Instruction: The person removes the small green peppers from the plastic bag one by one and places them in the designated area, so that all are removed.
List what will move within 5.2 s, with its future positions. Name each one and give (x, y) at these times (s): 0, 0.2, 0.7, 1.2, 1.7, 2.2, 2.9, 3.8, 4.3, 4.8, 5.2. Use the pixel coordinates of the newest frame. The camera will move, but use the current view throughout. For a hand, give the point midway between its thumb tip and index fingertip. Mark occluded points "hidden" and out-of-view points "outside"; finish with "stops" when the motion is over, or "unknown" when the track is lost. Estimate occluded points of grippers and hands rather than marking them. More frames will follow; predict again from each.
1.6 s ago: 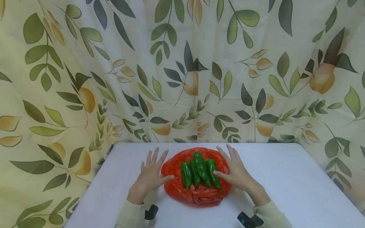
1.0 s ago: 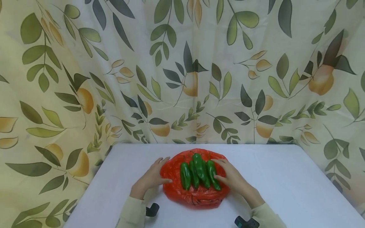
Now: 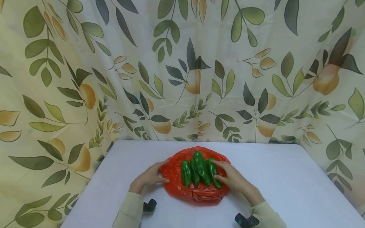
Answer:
small green pepper: (214, 172) (214, 172) (214, 172) (213, 172) (215, 170) (220, 164) (235, 158) (249, 160) (255, 162) (260, 165) (254, 167)
right hand: (219, 168) (218, 168) (217, 169) (216, 170) (218, 168) (224, 162) (238, 158) (251, 159) (256, 160) (262, 162) (256, 164)

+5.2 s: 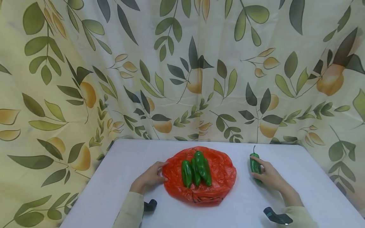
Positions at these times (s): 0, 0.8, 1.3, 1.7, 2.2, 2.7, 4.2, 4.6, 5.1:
small green pepper: (255, 168) (243, 171) stops
right hand: (257, 165) (243, 168) (243, 167) (247, 163) (246, 161) (242, 160) (207, 174) (205, 178) (210, 175)

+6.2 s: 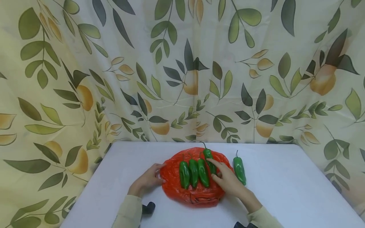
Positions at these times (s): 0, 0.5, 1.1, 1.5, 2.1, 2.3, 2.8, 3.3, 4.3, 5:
small green pepper: (210, 163) (217, 161) (230, 161) (235, 163) (239, 162) (241, 162) (244, 162) (249, 164) (251, 170) (251, 171)
right hand: (215, 167) (223, 166) (234, 162) (238, 163) (242, 159) (243, 159) (247, 158) (252, 158) (256, 162) (254, 165)

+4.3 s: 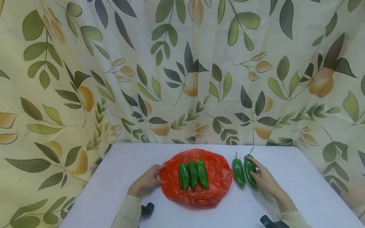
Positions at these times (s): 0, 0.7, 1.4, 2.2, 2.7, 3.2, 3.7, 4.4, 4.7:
right hand: (255, 163) (253, 166) (255, 167) (256, 164) (250, 159) (233, 160) (212, 165) (206, 172) (206, 172)

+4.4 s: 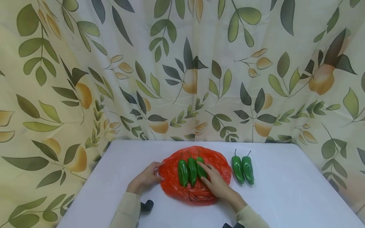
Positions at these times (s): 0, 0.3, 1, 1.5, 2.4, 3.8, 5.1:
small green pepper: (202, 170) (202, 169) (205, 167) (210, 167) (210, 169) (247, 165) (260, 173)
right hand: (205, 169) (206, 170) (210, 165) (215, 162) (213, 163) (251, 157) (265, 164)

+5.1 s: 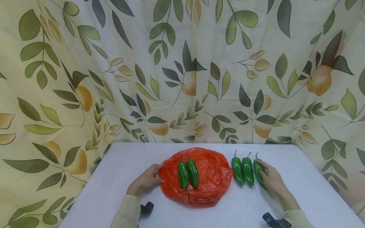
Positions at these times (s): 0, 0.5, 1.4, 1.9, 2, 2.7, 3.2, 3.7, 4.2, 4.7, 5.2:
right hand: (265, 165) (265, 165) (265, 159) (256, 158) (252, 158) (235, 163) (218, 166) (201, 168) (198, 170) (197, 173) (197, 175)

